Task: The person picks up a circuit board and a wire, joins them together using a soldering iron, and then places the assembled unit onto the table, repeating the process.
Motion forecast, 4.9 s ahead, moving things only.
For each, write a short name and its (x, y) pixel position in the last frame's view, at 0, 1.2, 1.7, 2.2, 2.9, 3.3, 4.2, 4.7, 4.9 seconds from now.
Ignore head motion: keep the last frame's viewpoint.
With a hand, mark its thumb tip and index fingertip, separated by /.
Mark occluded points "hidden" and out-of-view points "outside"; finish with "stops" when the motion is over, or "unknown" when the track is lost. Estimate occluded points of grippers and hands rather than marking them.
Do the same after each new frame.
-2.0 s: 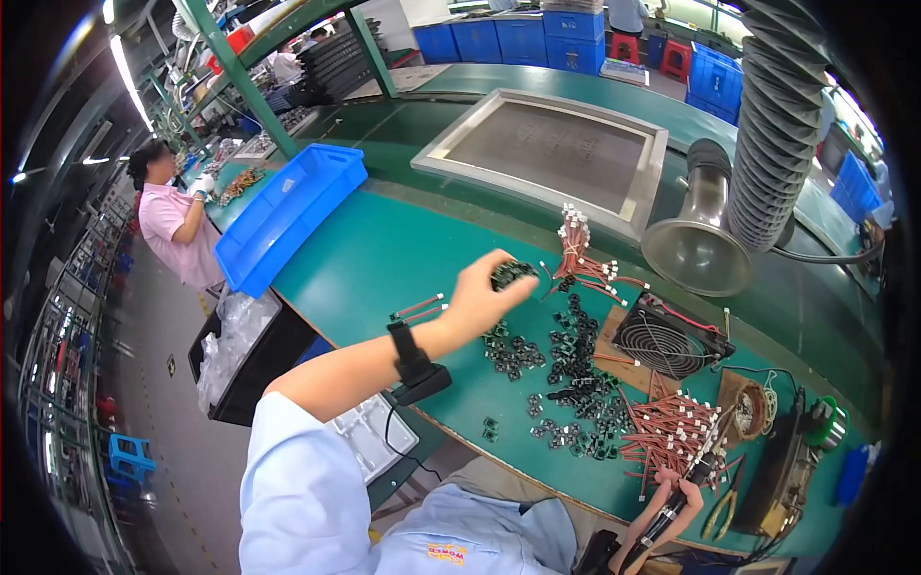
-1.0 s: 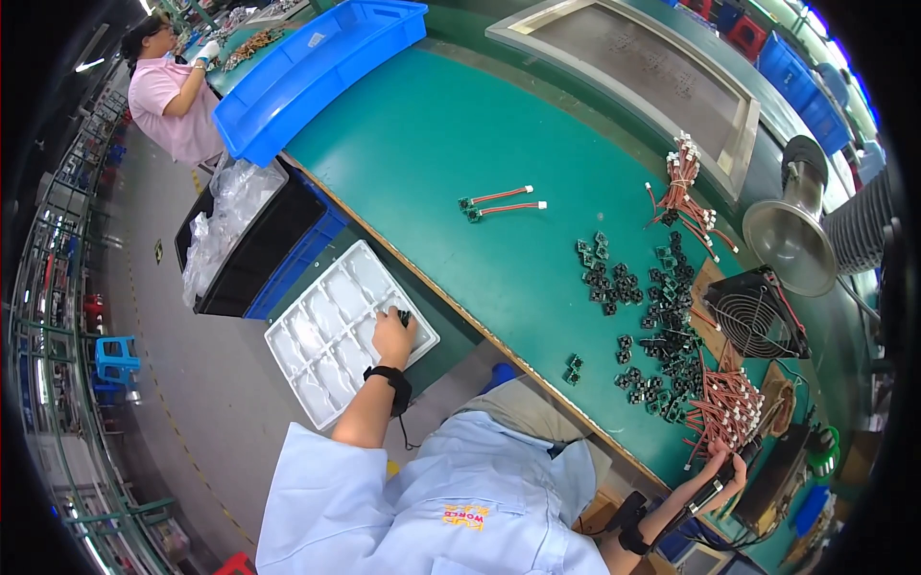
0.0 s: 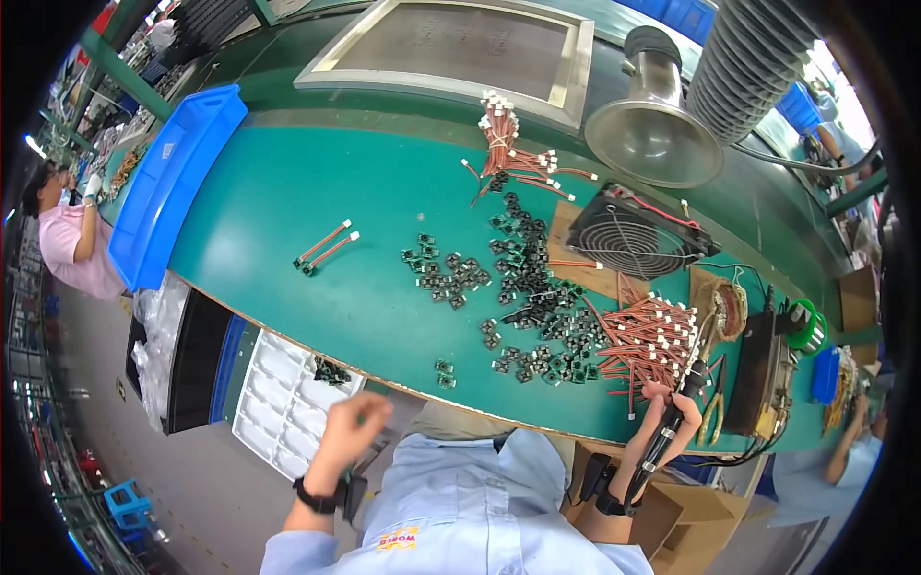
black soldering iron: (685, 397) (679, 397) (679, 398) (679, 395) (678, 395) (678, 395) (683, 396) (691, 404) (696, 414)
handful of small green circuit boards: hidden (511, 262) (497, 267) (497, 277) (484, 283) (485, 295) (450, 208) (254, 396) (305, 397)
left hand: (389, 421)/(380, 400) (491, 319)/(530, 237) (494, 303)/(500, 231) (489, 326)/(540, 238) (481, 317)/(505, 284) (482, 325)/(500, 297) (451, 211)/(446, 198) (225, 379)/(240, 378) (283, 386)/(289, 388)
right hand: (659, 397)/(678, 393) (648, 413)/(667, 410) (647, 413)/(666, 409) (649, 411)/(666, 407) (647, 410)/(665, 406) (645, 408)/(665, 405) (651, 407)/(670, 404) (672, 399)/(687, 394) (679, 409)/(693, 401)

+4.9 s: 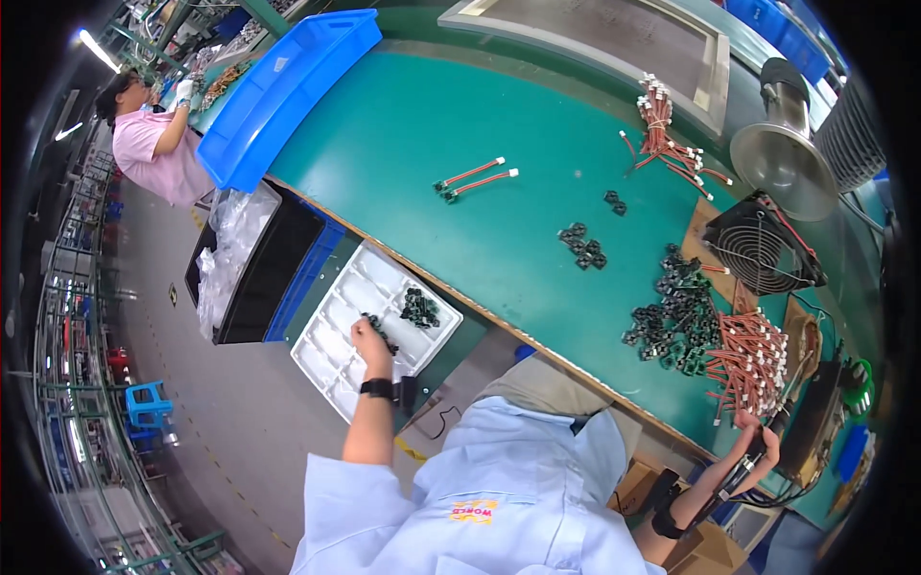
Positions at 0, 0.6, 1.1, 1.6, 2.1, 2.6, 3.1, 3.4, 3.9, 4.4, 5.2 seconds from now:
black soldering iron: (763, 438) (764, 445) (753, 443) (743, 457) (744, 456) (741, 458) (741, 388) (755, 401) (708, 418) (700, 420) (731, 409)
handful of small green circuit boards: (380, 332) (408, 332) (414, 335) (422, 340) stops
small cluster of dark circuit boards: (583, 246) (583, 246) (583, 246) (606, 250) hidden hidden hidden hidden hidden hidden hidden
small green circuit board: hidden hidden hidden hidden hidden (679, 272) (639, 379) (632, 390) (660, 401) (657, 411) (659, 435)
left hand: (362, 316)/(367, 319) (398, 318)/(393, 319) (541, 321)/(548, 257) (584, 275)/(624, 214) (656, 290)/(665, 260) (669, 280)/(674, 261) (630, 393)/(631, 376) (618, 400)/(634, 383) (648, 430)/(668, 417) (635, 427)/(663, 424) (649, 438)/(669, 421)
right hand: (751, 430)/(764, 426) (744, 446)/(758, 442) (733, 444)/(748, 441) (724, 456)/(737, 457) (723, 456)/(736, 456) (720, 455)/(734, 455) (714, 386)/(733, 386) (725, 391)/(745, 399) (666, 443)/(694, 435) (656, 455)/(680, 436) (677, 444)/(719, 434)

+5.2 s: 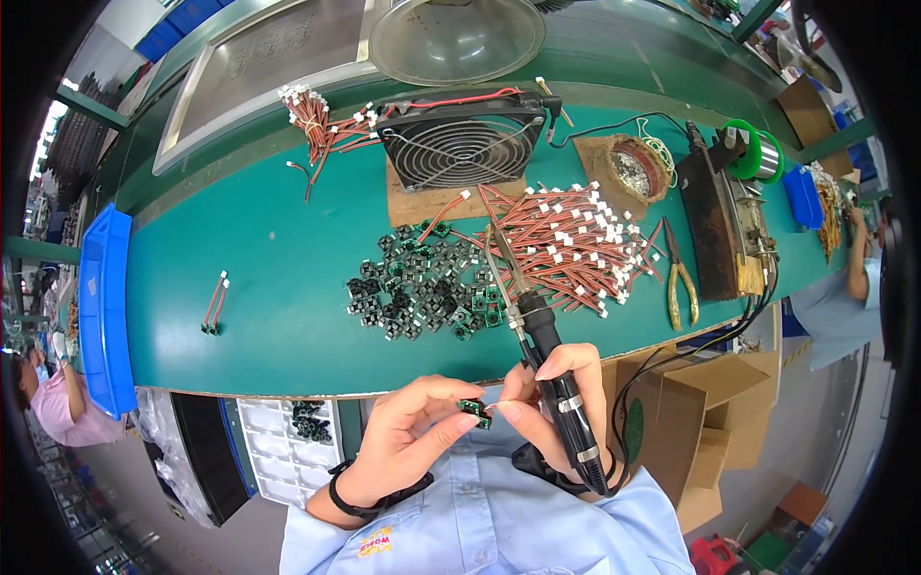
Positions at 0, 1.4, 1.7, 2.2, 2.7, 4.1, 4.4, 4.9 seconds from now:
black soldering iron: (543, 331) (542, 325) (524, 334) (514, 338) stops
small green circuit board: (473, 411) (471, 406) (457, 418) (451, 419) (453, 420) stops
red wire with white connector: (495, 408) (487, 406) (470, 417) (468, 421) (476, 419) (482, 420) stops
left hand: (466, 420)/(474, 392) (458, 400)/(479, 379) (442, 407)/(461, 393) (440, 413)/(457, 396) (441, 411)/(454, 395) (448, 415)/(455, 397) stops
right hand: (499, 409)/(542, 370) (490, 412)/(540, 374) (471, 419)/(516, 386) (465, 424)/(509, 396) (468, 424)/(514, 395) (475, 423)/(514, 386) stops

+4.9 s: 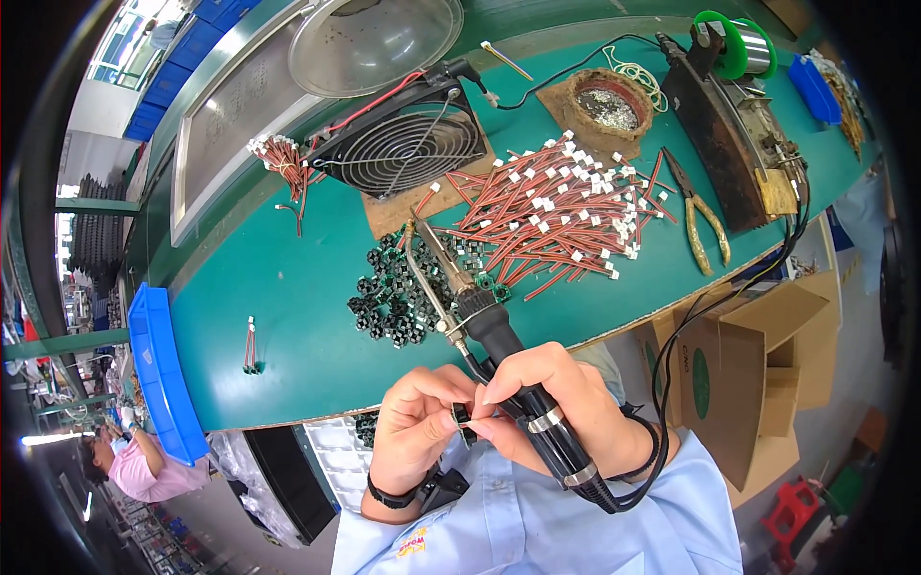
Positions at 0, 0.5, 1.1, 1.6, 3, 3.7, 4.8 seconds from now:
black soldering iron: (491, 328) (494, 326) (517, 317) (527, 328) (577, 404) (552, 414) (553, 414)
small green circuit board: (462, 420) (466, 418) (489, 389) (493, 407) (425, 355) (426, 350) hidden
red wire with white connector: (476, 420) (481, 418) (502, 382) (502, 402) (464, 314) (455, 304) hidden
left hand: (454, 418)/(453, 401) (453, 416)/(461, 396) (478, 404)/(477, 383) (482, 406)/(487, 391) (411, 349)/(407, 351) (427, 358)/(412, 356) unknown
right hand: (477, 423)/(494, 384) (480, 422)/(496, 389) (503, 404)/(505, 373) (498, 409)/(513, 385) (555, 457)/(577, 429) (544, 455)/(545, 432) (549, 452)/(544, 431)

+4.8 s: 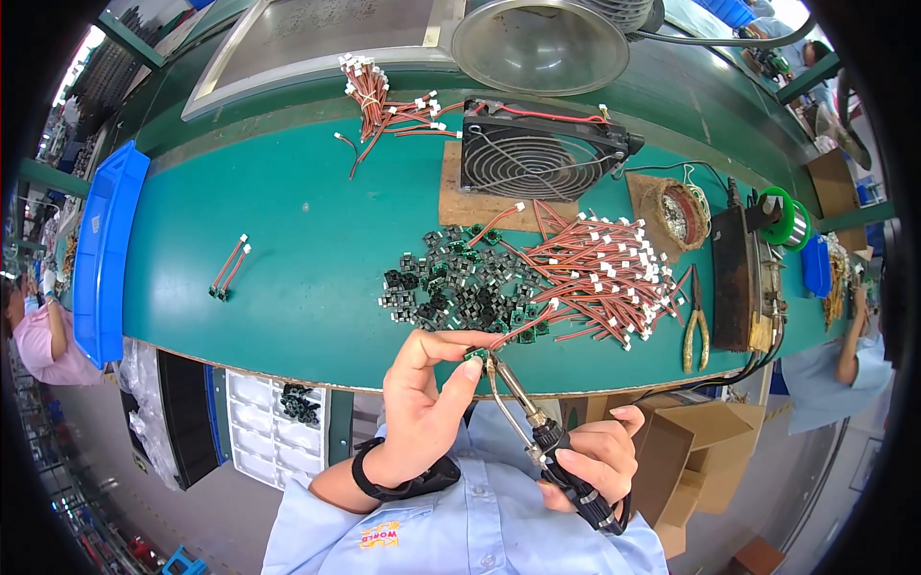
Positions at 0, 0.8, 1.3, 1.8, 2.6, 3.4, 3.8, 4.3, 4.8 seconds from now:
black soldering iron: (553, 446) (555, 451) (676, 387) (684, 316) (626, 303) (558, 375) (599, 373) (619, 343) (592, 341)
small green circuit board: hidden (479, 358) (476, 368) (456, 375) (470, 396) (494, 409) (506, 411) (507, 389) (501, 395)
red wire with white connector: hidden (522, 322) (534, 347) (513, 357) (512, 382) hidden hidden (551, 378) (528, 384)
red wire with white connector: hidden hidden hidden hidden hidden hidden (540, 426) (563, 410) (535, 419)
right hand: (531, 478)/(549, 458) (535, 483)/(552, 464) (636, 414)/(678, 385) (663, 318)/(684, 299) (609, 332)/(611, 323) (543, 434)/(543, 414) (537, 435)/(575, 419) (555, 413)/(613, 376) (517, 424)/(577, 396)

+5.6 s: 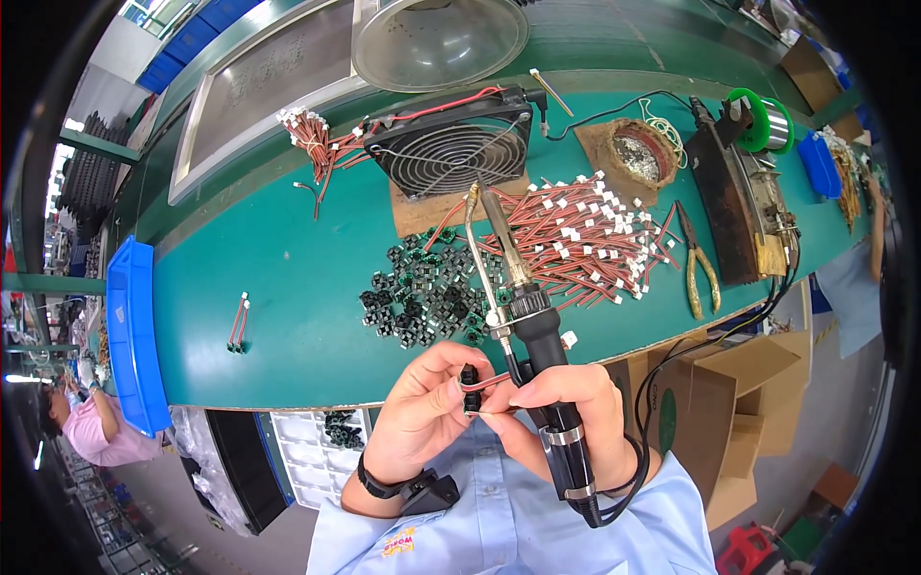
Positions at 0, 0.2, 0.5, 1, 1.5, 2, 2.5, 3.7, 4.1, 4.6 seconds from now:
black soldering iron: (537, 325) (537, 326) (534, 326) (525, 328) (580, 302) (558, 424) (554, 423) (559, 429) (560, 434) (671, 416)
small green circuit board: (471, 390) (471, 390) (470, 393) (472, 395) (472, 387) (428, 341) (439, 342) (437, 344) (432, 345) (427, 367)
red wire with white connector: (492, 381) (492, 383) (492, 386) (494, 396) (511, 358) (436, 299) (443, 299) (443, 301) (438, 301) (464, 333)
red wire with white connector: (492, 413) (493, 414) (495, 414) (496, 411) (512, 385) (475, 299) (481, 299) (483, 301) (480, 302) (505, 354)
left hand: (448, 385)/(475, 356) (450, 388)/(472, 359) (451, 392)/(467, 361) (461, 399)/(471, 370) (467, 384)/(469, 370) (423, 347)/(417, 343) (438, 348)/(428, 344) (436, 350)/(428, 347) (431, 349)/(424, 347) (413, 359)/(421, 359)
right hand: (488, 418)/(527, 391) (489, 418)/(527, 390) (490, 417)/(529, 387) (516, 422)/(517, 384) (528, 393)/(551, 348) (547, 466)/(565, 431) (548, 463)/(560, 429) (551, 464)/(562, 435) (556, 471)/(570, 440) (638, 472)/(677, 427)

